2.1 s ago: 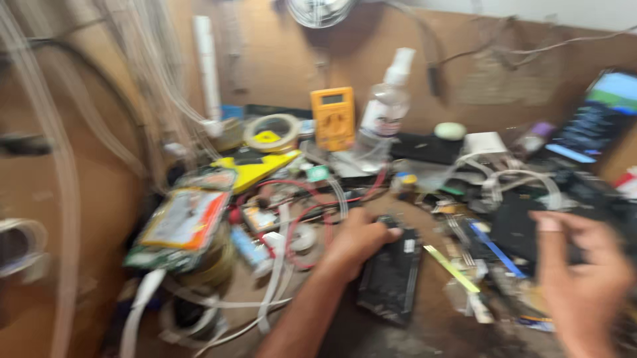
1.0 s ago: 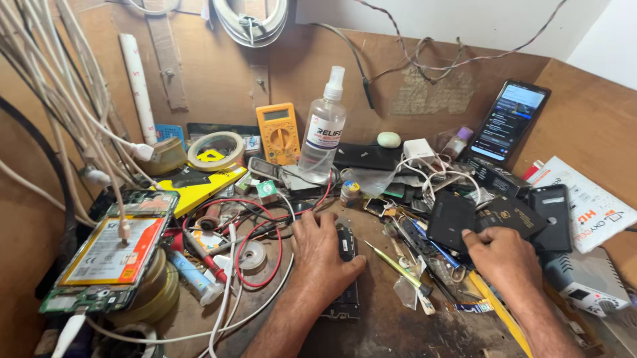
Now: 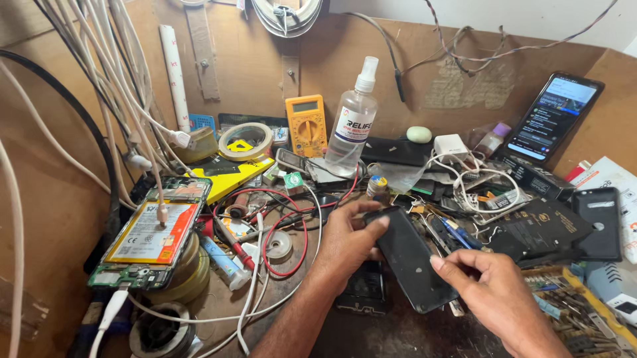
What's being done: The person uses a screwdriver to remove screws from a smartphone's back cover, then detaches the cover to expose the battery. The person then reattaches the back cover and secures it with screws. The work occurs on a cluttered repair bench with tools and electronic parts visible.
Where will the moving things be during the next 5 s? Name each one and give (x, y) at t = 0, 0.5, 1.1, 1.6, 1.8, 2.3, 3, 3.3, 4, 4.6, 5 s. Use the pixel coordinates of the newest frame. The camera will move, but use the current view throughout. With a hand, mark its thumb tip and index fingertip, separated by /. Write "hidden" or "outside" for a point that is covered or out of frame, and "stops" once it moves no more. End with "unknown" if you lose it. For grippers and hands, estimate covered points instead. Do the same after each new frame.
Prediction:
black phone back cover: (411, 259) (410, 259) (386, 255) (389, 252) (399, 243) (402, 239) (395, 229) (391, 225) (369, 205) (391, 225) (397, 226)
thin yellow-green screwdriver: (426, 268) (426, 268) (426, 268) (426, 268) (426, 268) (426, 268) (426, 268) (426, 268) (387, 267) (463, 241) (463, 242)
left hand: (385, 221)/(381, 207) (387, 231)/(389, 214) (397, 234)/(366, 203) (391, 220)/(362, 203) (357, 201)/(371, 209) (380, 231)/(378, 223) (369, 225)/(370, 218) (366, 221)/(365, 212) (345, 207)/(342, 196) (365, 221)/(360, 208) (372, 223)/(364, 209)
right hand: (435, 261)/(442, 276) (431, 260)/(438, 276) (407, 259)/(425, 272) (411, 256)/(426, 266) (425, 253)/(435, 260) (428, 248)/(439, 260) (462, 244)/(440, 247) (440, 246)/(429, 247) (392, 286)/(410, 290) (467, 261)/(483, 265) (443, 237)/(430, 242)

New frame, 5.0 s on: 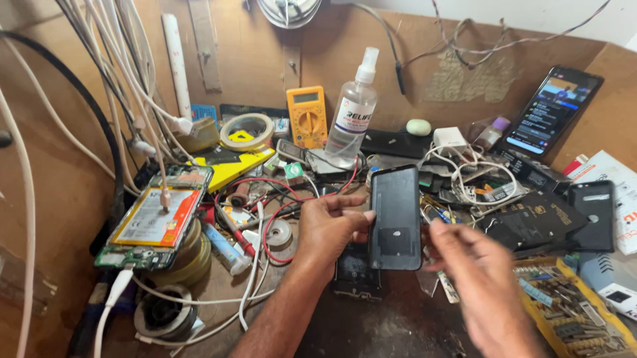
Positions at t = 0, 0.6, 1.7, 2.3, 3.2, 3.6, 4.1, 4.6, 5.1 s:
black smartphone body: (357, 261) (357, 261) (357, 261) (357, 261) (357, 261) (357, 261) (357, 261) (376, 252) (374, 254)
black phone back cover: (395, 218) (395, 221) (388, 242) (396, 224) (424, 217) (435, 216) (440, 214) (435, 216) (434, 215)
left hand: (371, 215)/(363, 201) (371, 219)/(356, 202) (362, 198)/(362, 192) (355, 202)/(355, 204) (379, 219)/(380, 222) (369, 213)/(369, 217) (385, 262)/(328, 226) (370, 263)/(323, 223) (378, 259)/(339, 223)
right hand: (440, 228)/(427, 234) (429, 232)/(381, 226) (441, 226)/(390, 232) (463, 222)/(398, 238) (426, 235)/(404, 216) (448, 224)/(426, 214) (449, 222)/(429, 215) (443, 224)/(418, 220) (444, 223)/(421, 216)

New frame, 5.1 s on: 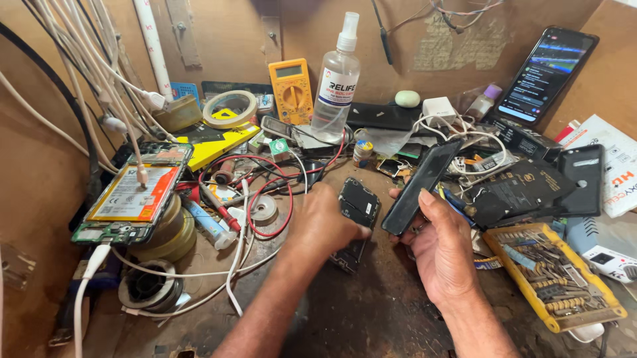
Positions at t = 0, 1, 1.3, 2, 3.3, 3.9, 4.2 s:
black smartphone body: (353, 223) (340, 197) (341, 197) (337, 195) stops
black phone back cover: (421, 187) (425, 189) (426, 189) (428, 188) (366, 187) stops
left hand: (368, 233)/(329, 199) (338, 188)/(345, 187) (336, 177)/(349, 183) (322, 168)/(352, 174) (325, 164)/(364, 158) (327, 163)/(366, 158) (328, 163)/(359, 159)
right hand: (431, 194)/(409, 188) (435, 196)/(413, 188) (436, 198)/(414, 188) (441, 195)/(416, 184) (358, 199)/(368, 192) (355, 198)/(372, 192) (352, 203)/(364, 196)

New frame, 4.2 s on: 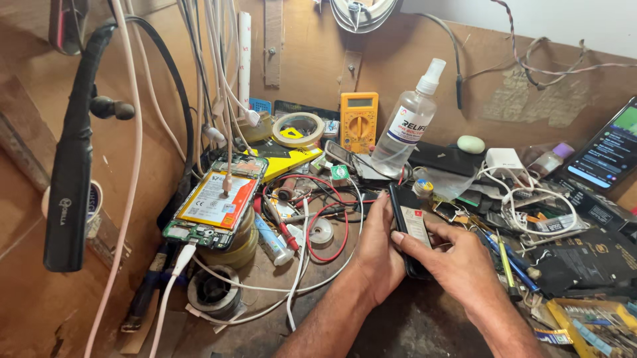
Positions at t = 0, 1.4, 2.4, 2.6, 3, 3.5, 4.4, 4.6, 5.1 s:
black phone back cover: (414, 230) (398, 230) (417, 239) (415, 241) (409, 241) (407, 238) (409, 237) (404, 233) (418, 236)
left hand: (379, 196)/(412, 197) (399, 228)/(404, 215) (393, 193)/(398, 192) (384, 190)/(394, 193) (375, 191)/(382, 194) (371, 190)/(377, 194) (393, 200)/(387, 195) (385, 213)/(377, 193) (409, 210)/(402, 192)
right hand: (400, 241)/(411, 235) (428, 267)/(411, 240) (447, 246)/(448, 243) (446, 250)/(452, 243) (435, 250)/(439, 239) (429, 245)/(429, 234) (424, 252)/(431, 241) (418, 257)/(429, 240) (431, 246)/(437, 234)

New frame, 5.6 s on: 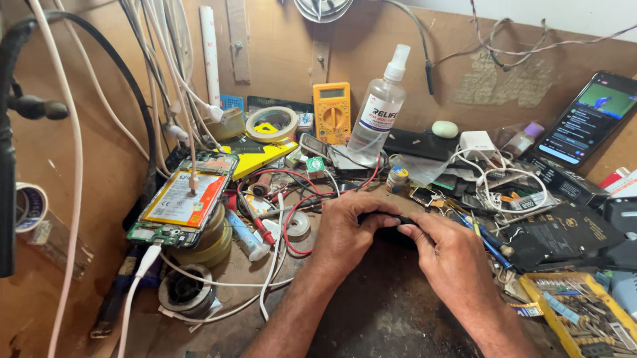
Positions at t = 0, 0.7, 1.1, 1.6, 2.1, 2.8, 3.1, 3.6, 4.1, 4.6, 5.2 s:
black smartphone body: (393, 227) (388, 222) (398, 224) (399, 214) (419, 213) (414, 216) (403, 216) (397, 230) (402, 234) (399, 233) (386, 230)
black phone back cover: (395, 221) (388, 217) (398, 219) (399, 211) (420, 208) (415, 210) (404, 210) (397, 226) (402, 229) (399, 228) (386, 227)
left hand: (390, 218)/(395, 208) (382, 220)/(387, 209) (379, 215)/(383, 203) (383, 208)/(384, 197) (408, 204)/(408, 177) (408, 198)/(409, 181) (391, 191)/(394, 179) (392, 216)/(392, 192) (397, 222)/(400, 211) (393, 220)/(397, 208) (375, 220)/(388, 209)
right hand: (409, 229)/(409, 217) (404, 228)/(398, 208) (425, 229)/(425, 213) (430, 217)/(433, 201) (433, 197)/(439, 190) (422, 198)/(428, 188) (410, 198)/(417, 185) (414, 221)/(416, 212) (409, 230)/(412, 219) (407, 227)/(418, 223) (397, 224)/(402, 216)

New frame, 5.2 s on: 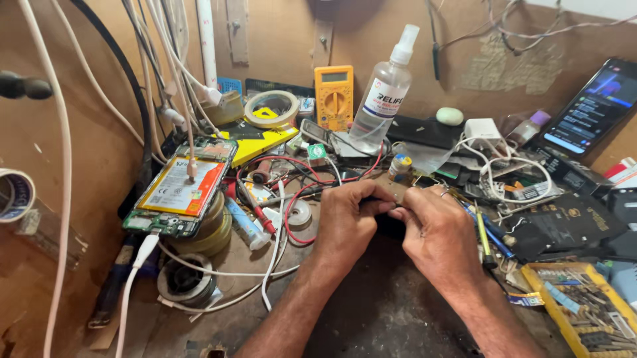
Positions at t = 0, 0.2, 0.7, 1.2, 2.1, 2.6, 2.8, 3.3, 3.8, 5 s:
black smartphone body: (388, 219) (388, 219) (382, 214) (411, 223) (372, 176) (381, 189) (371, 185) (367, 187) (363, 181) (363, 195)
black phone back cover: (388, 216) (388, 215) (382, 207) (412, 218) hidden hidden hidden hidden hidden hidden
white and green handled tool: (470, 276) (470, 276) (470, 276) (470, 276) (470, 276) (453, 251) (455, 240) (507, 233) (414, 238) (419, 250)
left hand: (377, 209)/(391, 198) (382, 206)/(388, 196) (371, 208)/(383, 196) (377, 207)/(383, 197) (347, 173)/(358, 173) (383, 198)/(378, 178) (372, 193)/(365, 176) (369, 188)/(362, 177) (359, 177)/(357, 170) (363, 189)/(361, 182)
right hand: (399, 213)/(404, 205) (398, 211)/(405, 204) (389, 211)/(398, 201) (449, 229)/(451, 219) (519, 226)/(510, 227) (438, 245)/(460, 242) (445, 240)/(463, 238) (504, 211)/(501, 219) (406, 232)/(422, 233) (478, 266)/(493, 270)

